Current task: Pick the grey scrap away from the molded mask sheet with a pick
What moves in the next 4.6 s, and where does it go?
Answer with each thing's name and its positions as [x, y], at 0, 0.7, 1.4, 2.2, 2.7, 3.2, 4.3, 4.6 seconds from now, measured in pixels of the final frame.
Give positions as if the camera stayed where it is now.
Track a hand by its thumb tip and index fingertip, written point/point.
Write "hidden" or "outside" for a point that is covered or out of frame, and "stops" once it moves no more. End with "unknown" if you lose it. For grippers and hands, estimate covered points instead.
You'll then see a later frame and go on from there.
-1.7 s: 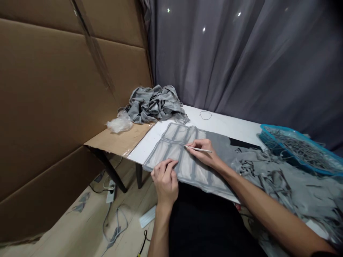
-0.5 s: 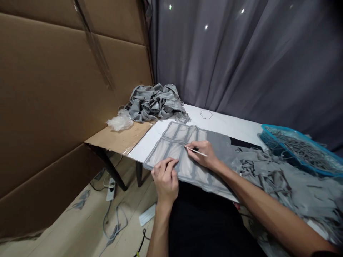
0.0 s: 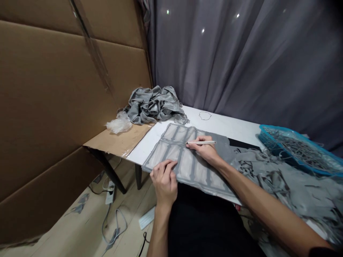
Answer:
thin white pick: [201, 143] [197, 154] [195, 153] [198, 150] [195, 171] [198, 174] [195, 183] [196, 177]
right hand: [187, 143]/[192, 147] [187, 152]/[188, 157] [187, 151]/[187, 155] [185, 151]/[189, 154] [181, 173]/[182, 175] [184, 175]/[185, 179] [183, 172]/[181, 178] [182, 172]/[182, 177]

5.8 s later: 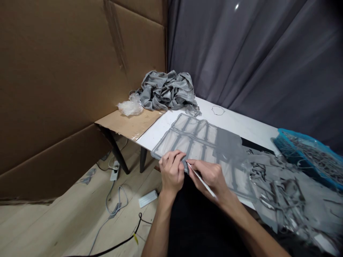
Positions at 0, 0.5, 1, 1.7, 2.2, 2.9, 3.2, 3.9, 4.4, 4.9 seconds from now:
thin white pick: [202, 180] [206, 178] [204, 181] [198, 184] [199, 167] [203, 176] [201, 180] [199, 171] [210, 146] [207, 140]
left hand: [179, 161]/[185, 154] [180, 161]/[185, 155] [179, 161]/[185, 155] [179, 161]/[185, 155] [179, 161]/[186, 155] [180, 161]/[186, 155] [179, 161]/[185, 154] [176, 161]/[179, 149] [178, 161]/[183, 152] [177, 160]/[181, 150]
right hand: [192, 166]/[188, 171] [192, 168]/[189, 171] [192, 170]/[191, 175] [192, 166]/[186, 168] [193, 159]/[189, 161] [188, 167]/[188, 171] [189, 168]/[187, 175] [190, 159]/[189, 166] [195, 146]/[201, 151] [192, 142]/[199, 145]

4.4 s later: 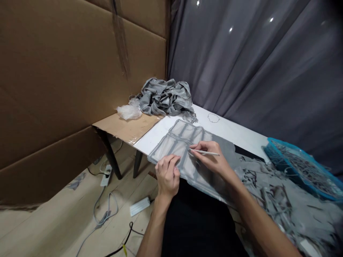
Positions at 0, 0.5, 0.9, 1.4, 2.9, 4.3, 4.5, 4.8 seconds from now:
thin white pick: [205, 152] [202, 146] [204, 149] [199, 157] [204, 150] [199, 146] [202, 147] [199, 148]
right hand: [191, 151]/[197, 157] [188, 148]/[195, 151] [189, 148]/[194, 152] [191, 151]/[186, 153] [190, 149]/[196, 153] [188, 143]/[193, 149] [190, 144]/[193, 148] [185, 147]/[188, 150]

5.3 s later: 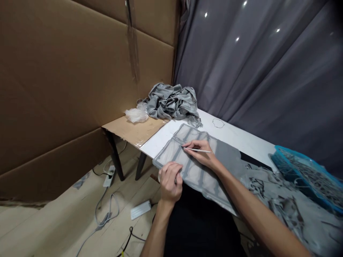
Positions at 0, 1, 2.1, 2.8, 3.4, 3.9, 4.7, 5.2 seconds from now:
thin white pick: [197, 150] [197, 145] [197, 152] [197, 147] [197, 141] [196, 140] [190, 147] [192, 162]
grey molded mesh sheet: [198, 163] [198, 162] [198, 163] [198, 163] [201, 162] [201, 165] [206, 165] [201, 163]
left hand: [177, 173]/[183, 168] [177, 173]/[183, 168] [177, 173]/[183, 168] [177, 173]/[183, 168] [177, 173]/[183, 167] [176, 173]/[182, 167] [172, 169]/[169, 163] [171, 166]/[156, 160]
right hand: [184, 150]/[189, 153] [185, 144]/[188, 148] [185, 149]/[189, 155] [184, 145]/[189, 150] [186, 140]/[190, 146] [186, 139]/[190, 144] [182, 148]/[182, 149] [178, 167]/[178, 168]

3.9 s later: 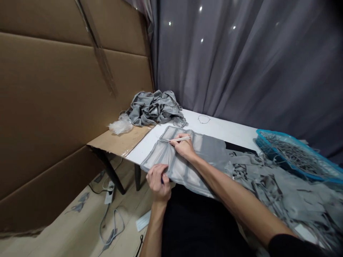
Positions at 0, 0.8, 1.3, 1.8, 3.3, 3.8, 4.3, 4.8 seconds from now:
thin white pick: [180, 139] [175, 147] [174, 160] [175, 173] [174, 178] [176, 172] [175, 177] [175, 169]
grey molded mesh sheet: [186, 161] [190, 161] [185, 160] hidden [180, 161] stops
left hand: [163, 173]/[168, 167] [158, 171]/[154, 165] [157, 169]/[143, 165] unknown
right hand: [171, 141]/[175, 145] [167, 150]/[168, 151] [161, 168]/[162, 168] [163, 173]/[162, 175] [162, 170]/[164, 176] [164, 171]/[163, 174] [164, 172]/[163, 177] [163, 167]/[165, 171]

